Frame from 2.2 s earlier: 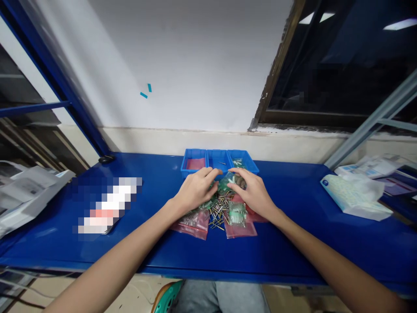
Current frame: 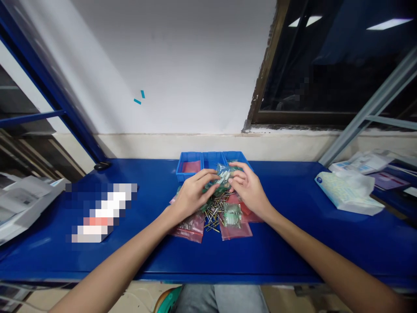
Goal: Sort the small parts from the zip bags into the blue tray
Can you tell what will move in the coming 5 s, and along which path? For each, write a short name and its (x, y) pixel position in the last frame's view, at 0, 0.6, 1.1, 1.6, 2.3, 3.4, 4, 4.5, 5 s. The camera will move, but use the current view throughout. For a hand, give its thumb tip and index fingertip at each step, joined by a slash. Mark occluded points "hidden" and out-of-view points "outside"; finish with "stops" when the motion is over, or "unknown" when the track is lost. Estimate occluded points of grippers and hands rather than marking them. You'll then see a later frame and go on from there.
small green zip bag of parts: (223, 177) (234, 159) (236, 161) (234, 164) stops
left hand: (217, 185)/(221, 180) (225, 158)/(227, 154) (226, 156)/(230, 147) (207, 179)/(210, 177) (212, 187)/(211, 187) (216, 187)/(215, 188) (215, 184)/(218, 180) (215, 185)/(218, 184) (212, 181)/(219, 177)
right hand: (229, 180)/(229, 166) (241, 157)/(241, 142) (242, 157)/(240, 153) (226, 182)/(225, 185) (227, 193)/(226, 198) (226, 182)/(223, 183) (226, 183)/(223, 187) (225, 186)/(222, 189) (223, 187)/(223, 190)

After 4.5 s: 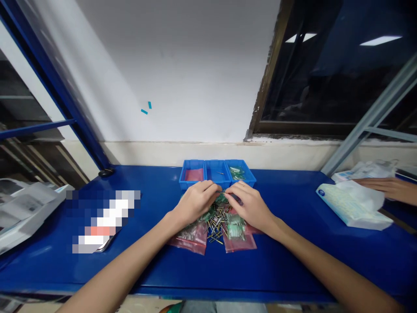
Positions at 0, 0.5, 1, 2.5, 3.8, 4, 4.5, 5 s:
metal screw: (223, 192) (222, 194) (223, 193) (224, 190) (224, 190) (222, 191) (219, 174) (219, 174)
left hand: (218, 193)/(221, 192) (215, 190)/(222, 185) (221, 191)/(219, 191) (221, 190)/(223, 188) (222, 191)/(221, 189) (221, 189)/(221, 192) (205, 179)/(211, 175) (213, 195)/(210, 191)
right hand: (228, 194)/(226, 197) (226, 196)/(226, 199) (228, 193)/(226, 197) (228, 193)/(226, 191) (227, 190)/(226, 190) (225, 195)/(222, 195) (228, 170)/(223, 168) (227, 196)/(224, 198)

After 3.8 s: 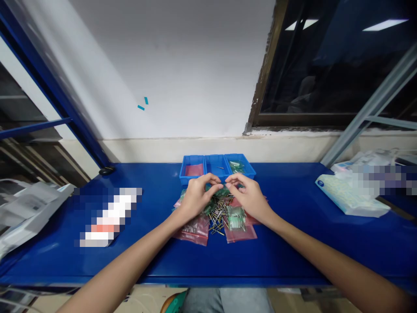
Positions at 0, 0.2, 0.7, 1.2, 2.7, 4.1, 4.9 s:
metal screw: (224, 183) (223, 185) (219, 168) (219, 168) hidden hidden hidden
small green zip bag of parts: hidden hidden (223, 190) (223, 190) (221, 185) (226, 183) (223, 178)
left hand: (222, 185)/(222, 183) (222, 183)/(221, 186) (205, 173)/(211, 169) (214, 189)/(211, 186) (215, 181)/(213, 183) (219, 192)/(225, 178) (218, 185)/(217, 163)
right hand: (227, 184)/(226, 183) (226, 189)/(223, 189) (228, 164)/(223, 162) (228, 189)/(225, 192) (226, 188)/(222, 180) (228, 184)/(228, 187) (229, 183)/(227, 183)

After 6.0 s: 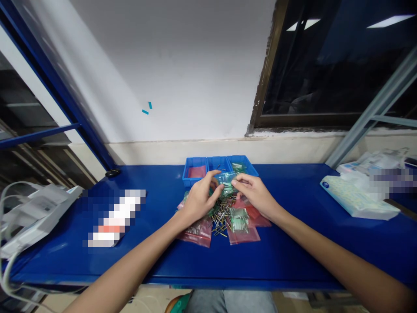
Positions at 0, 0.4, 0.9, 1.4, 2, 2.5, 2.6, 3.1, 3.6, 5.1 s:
small green zip bag of parts: (226, 182) (226, 184) (232, 172) (242, 168) stops
left hand: (222, 186)/(222, 173) (223, 189)/(226, 176) (226, 178)/(231, 165) (237, 164)/(238, 159) (209, 173)/(214, 173) (214, 186)/(218, 185) (214, 186)/(218, 185) (214, 187)/(217, 187) (221, 190)/(221, 189) (226, 187)/(229, 185)
right hand: (231, 182)/(234, 187) (228, 187)/(228, 182) (239, 173)/(238, 167) (248, 169)/(248, 163) (234, 187)/(231, 191) (235, 197)/(233, 201) (235, 197)/(232, 201) (238, 197)/(236, 203) (234, 189)/(228, 190) (230, 187)/(228, 188)

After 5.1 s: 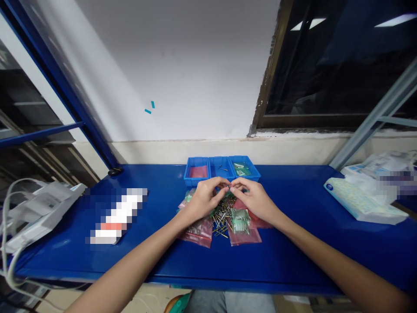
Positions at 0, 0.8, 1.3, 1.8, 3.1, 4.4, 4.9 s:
metal screw: (230, 185) (229, 187) (228, 187) (223, 169) hidden hidden hidden
small green zip bag of parts: (225, 193) (225, 193) (225, 193) (225, 193) (227, 194) (230, 182) (231, 182)
left hand: (227, 188)/(230, 186) (227, 189)/(230, 189) (228, 186)/(228, 183) (209, 175)/(214, 172) (222, 192)/(224, 190) (224, 186)/(226, 189) (231, 192)/(230, 175)
right hand: (231, 188)/(230, 189) (233, 186)/(232, 190) (232, 188)/(231, 192) (234, 179)/(230, 180) (235, 190)/(233, 193) (234, 183)/(236, 175) (234, 185)/(241, 189)

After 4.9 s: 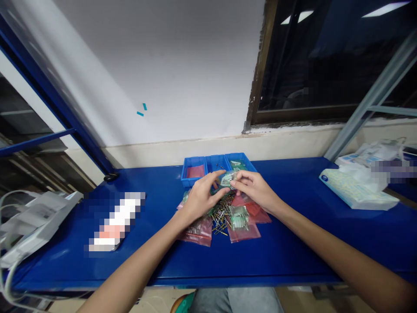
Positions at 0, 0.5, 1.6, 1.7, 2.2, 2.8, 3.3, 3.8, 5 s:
small green zip bag of parts: (227, 180) (227, 177) (238, 166) stops
left hand: (229, 190)/(227, 174) (225, 181)/(221, 170) (212, 180)/(215, 173) (215, 185)/(220, 176) (224, 198)/(222, 191) (223, 197)/(223, 193) (220, 191)/(223, 190) (220, 190)/(227, 183) (221, 192)/(224, 178)
right hand: (231, 183)/(239, 187) (234, 180)/(234, 178) (231, 184)/(227, 186) (232, 188)/(226, 189) (233, 193)/(229, 192) (233, 191)/(227, 191) (234, 189)/(224, 181) (231, 187)/(224, 183) (230, 187)/(228, 175)

